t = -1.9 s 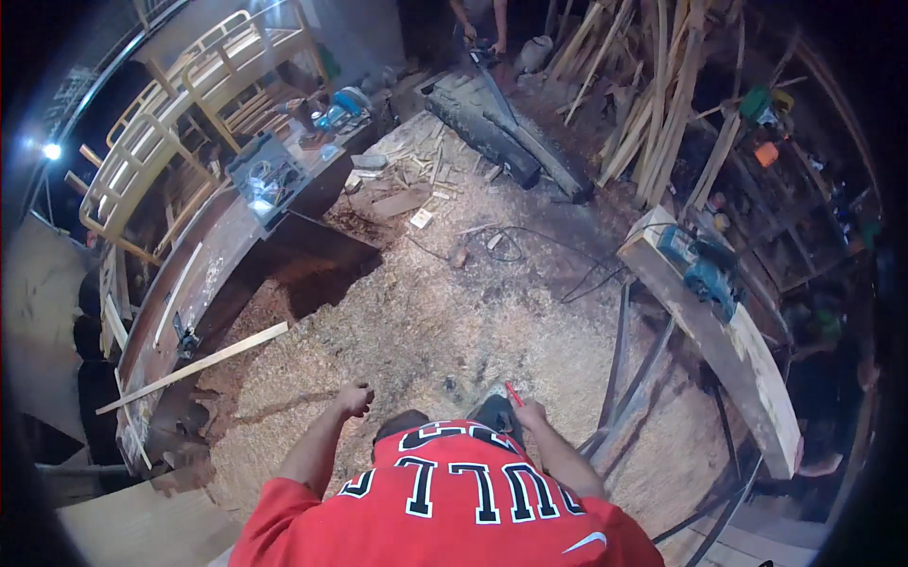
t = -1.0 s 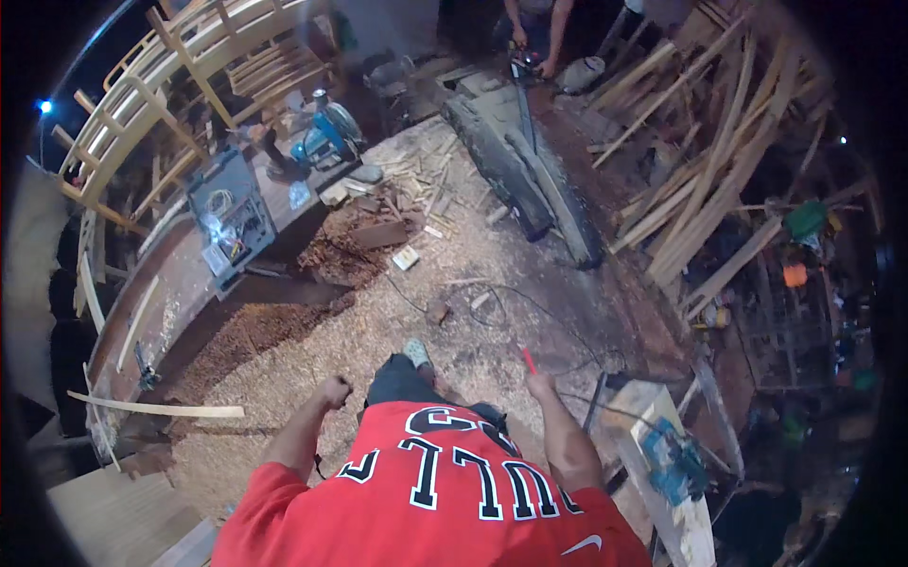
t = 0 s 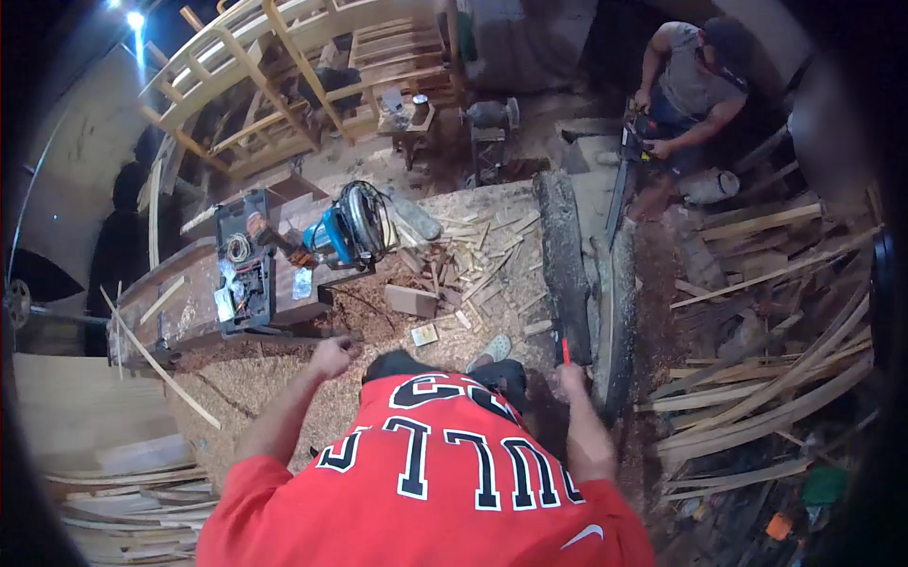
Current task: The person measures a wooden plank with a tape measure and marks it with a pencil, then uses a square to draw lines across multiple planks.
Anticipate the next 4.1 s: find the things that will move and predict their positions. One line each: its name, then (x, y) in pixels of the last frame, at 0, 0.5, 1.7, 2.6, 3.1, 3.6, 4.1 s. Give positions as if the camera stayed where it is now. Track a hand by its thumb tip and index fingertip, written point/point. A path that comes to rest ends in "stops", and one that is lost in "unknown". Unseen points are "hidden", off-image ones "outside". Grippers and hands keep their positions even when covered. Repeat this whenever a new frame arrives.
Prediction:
red carpenter pencil: (566, 353) (526, 350) (534, 124) (478, 123) (484, 127) (489, 126) (500, 125)
left hand: (357, 349)/(350, 347) (381, 322)/(370, 327) (307, 221)/(305, 230) (288, 277)/(278, 300) (292, 255)/(288, 278) (299, 252)/(294, 273) (328, 107)/(318, 113)
right hand: (554, 371)/(552, 374) (528, 359)/(532, 361) (524, 119)/(517, 130) (476, 121)/(478, 120) (481, 125)/(483, 123) (485, 122)/(488, 120) (496, 123)/(498, 122)

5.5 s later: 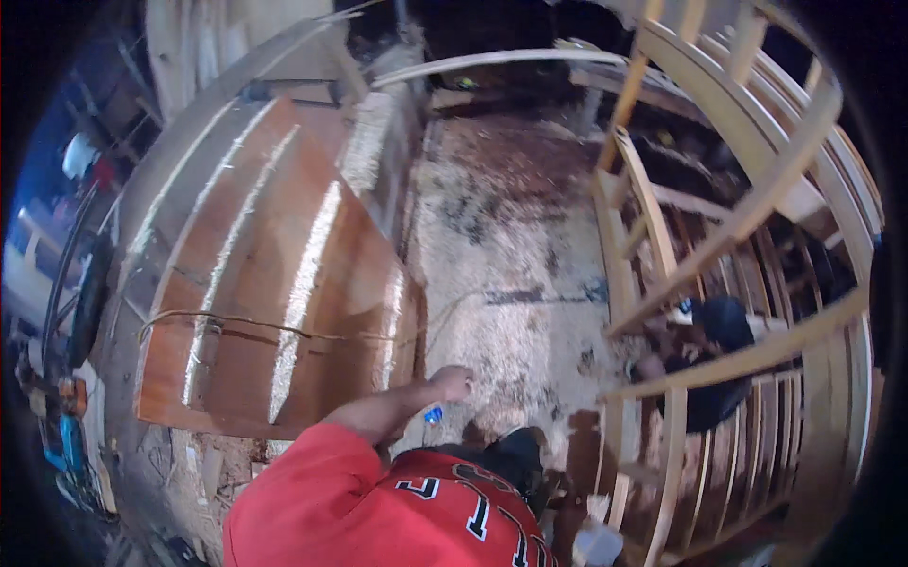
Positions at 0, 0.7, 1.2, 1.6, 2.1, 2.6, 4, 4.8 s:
long thin pale wooden strip: (321, 45) (321, 45) (321, 45) (321, 45) (321, 45) (321, 45) (321, 45) (300, 55)
left hand: (466, 389)/(471, 383) (449, 325)/(442, 334) (446, 322)/(447, 318) (478, 196)/(476, 192) (477, 194)/(475, 198) (459, 170)/(460, 172) (459, 176)/(460, 186) (471, 170)/(475, 180)
right hand: (571, 492)/(570, 491) (612, 300)/(613, 305) (598, 291)/(601, 292) (596, 302)/(597, 305) (603, 177)/(603, 184) (568, 150)/(568, 155) (367, 19)/(363, 15) (362, 8)/(360, 2)

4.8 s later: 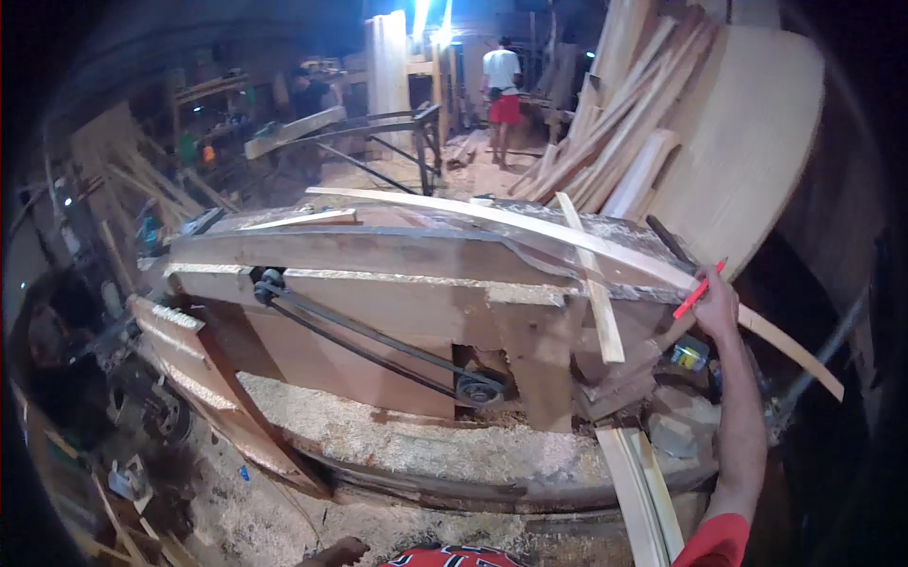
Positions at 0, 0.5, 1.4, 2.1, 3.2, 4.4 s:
red carpenter pencil: (698, 291) (777, 413) hidden hidden hidden hidden
long thin pale wooden strip: (603, 247) (747, 338) hidden hidden hidden hidden
left hand: (370, 552)/(364, 553) (464, 457)/(469, 453) (724, 526)/(743, 503) unknown
right hand: (682, 295)/(702, 278) (758, 404)/(788, 397) unknown

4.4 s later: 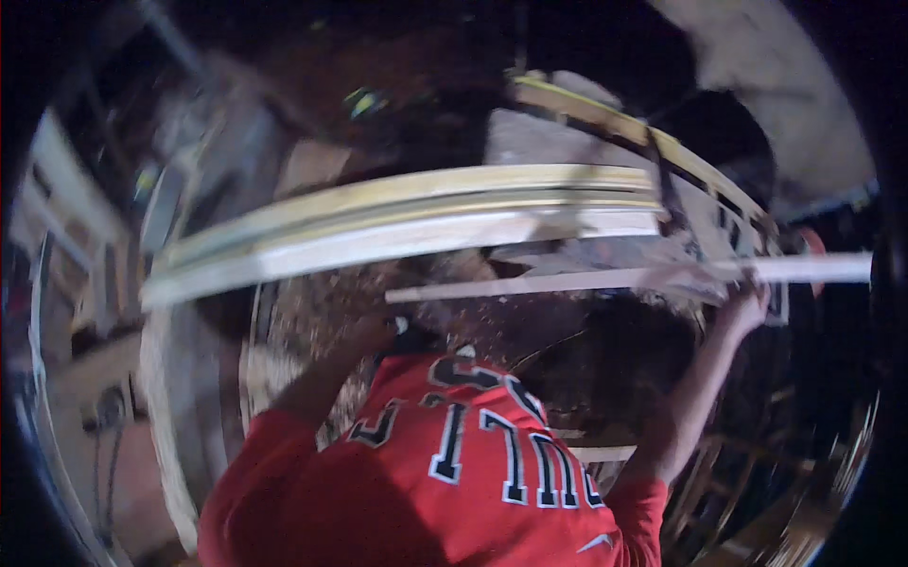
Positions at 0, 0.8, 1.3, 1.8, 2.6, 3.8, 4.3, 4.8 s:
red carpenter pencil: hidden (678, 310) (642, 282) (676, 269) (691, 282) (599, 244) (712, 217) (690, 218)
long thin pale wooden strip: (667, 276) (600, 306) (561, 268) (595, 249) (602, 250) (660, 234) (679, 248) (601, 286)
yellow and black tape measure: hidden hidden (274, 289) (342, 257) (485, 250) (594, 237) (708, 223) (688, 225)
left hand: (398, 323)/(390, 316) (282, 319)/(296, 320) (281, 265)/(281, 275) (334, 228)/(342, 239) (485, 229)/(488, 235) (588, 222)/(588, 229) (615, 232)/(606, 230) (528, 288)/(520, 285)
right hand: (754, 268)/(758, 263) (666, 298)/(667, 297) (639, 279)/(641, 279) (662, 267)/(665, 264) (684, 275)/(676, 278) (598, 251)/(603, 236) (700, 220)/(706, 225) (681, 227)/(686, 225)

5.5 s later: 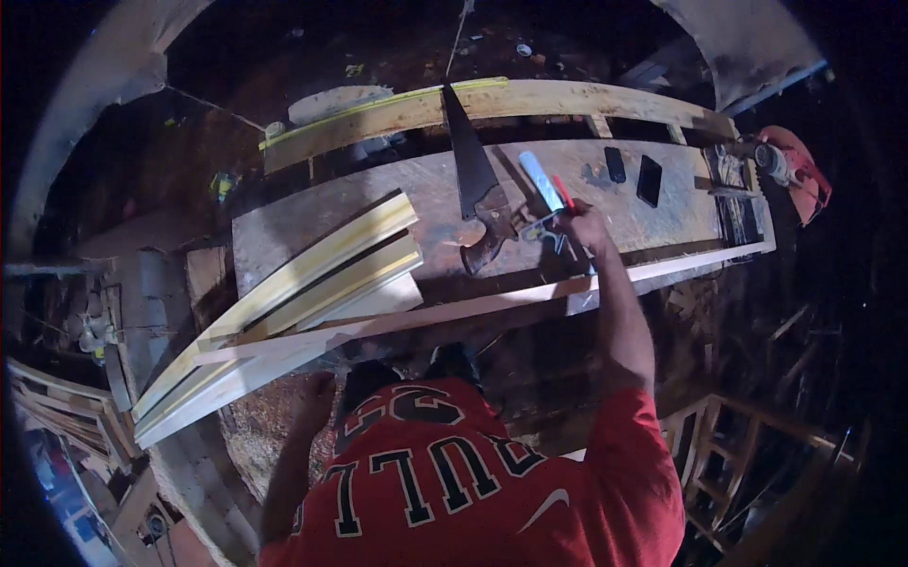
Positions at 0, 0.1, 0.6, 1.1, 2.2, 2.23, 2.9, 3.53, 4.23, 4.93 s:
red carpenter pencil: (565, 196) (571, 179) (348, 275) (302, 309) (284, 355) (282, 354) (270, 365) (278, 373) (235, 385) (231, 390)
long thin pale wooden strip: (511, 299) (511, 299) (511, 299) (511, 299) (320, 344) (323, 342) (293, 354) stops
metal combination square: (553, 215) (550, 197) (310, 336) (210, 395) (252, 332) (250, 330) (221, 341) stops
left hand: (331, 386)/(329, 379) (328, 384)/(325, 377) (278, 327)/(306, 320) (220, 388)/(221, 378) (206, 334)/(212, 332) (210, 332)/(217, 329) (224, 351)/(227, 338) (229, 357)/(232, 344) stops
right hand: (548, 220)/(550, 208) (549, 204)/(552, 196) (334, 305)/(330, 291) (283, 326)/(284, 319) (279, 374)/(280, 367) (277, 374)/(277, 365) (263, 381)/(268, 373) (264, 366)/(265, 370) (227, 378)/(226, 368) (224, 381)/(222, 374)

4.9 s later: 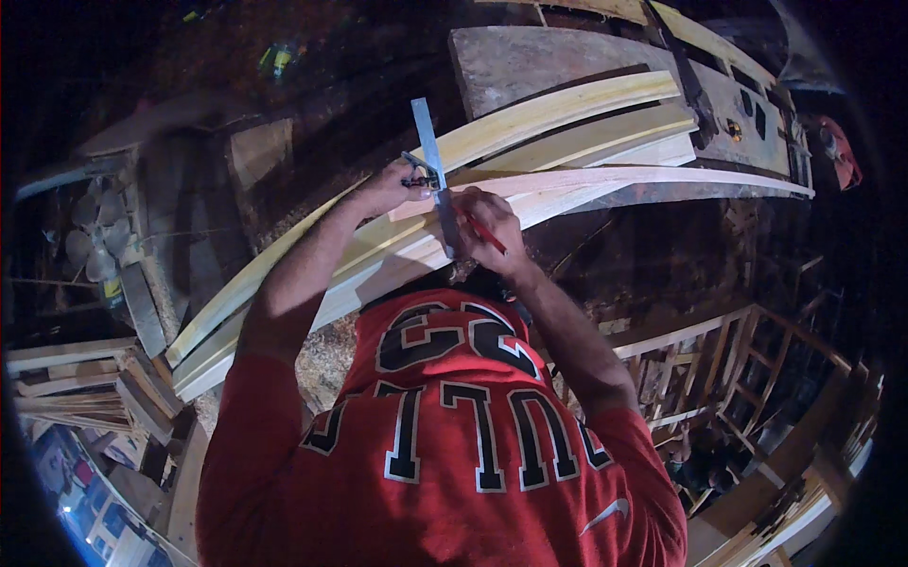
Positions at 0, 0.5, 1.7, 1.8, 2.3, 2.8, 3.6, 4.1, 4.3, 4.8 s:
red carpenter pencil: (482, 231) (483, 226) (485, 230) (484, 233) (521, 242) (529, 231) (533, 208) stops
metal combination square: (431, 177) (436, 175) (438, 179) (436, 181) (438, 181) (400, 188) (422, 216) (422, 214) (423, 216) (438, 226)
left hand: (429, 196)/(422, 186) (434, 194)/(424, 184) (435, 199)/(427, 189) (433, 199)/(425, 189) (433, 200)/(423, 188) (403, 204)/(403, 208) (403, 224)/(391, 228) (419, 232)/(424, 229) (417, 236)/(426, 234) (429, 229)/(415, 217)
right hand: (465, 219)/(465, 207) (465, 214)/(464, 198) (464, 224)/(466, 208) (463, 224)/(464, 207) (496, 221)/(494, 208) (504, 247)/(495, 248) (505, 217)/(493, 232) (508, 223)/(493, 238) (506, 221)/(493, 236) (507, 216)/(495, 230)

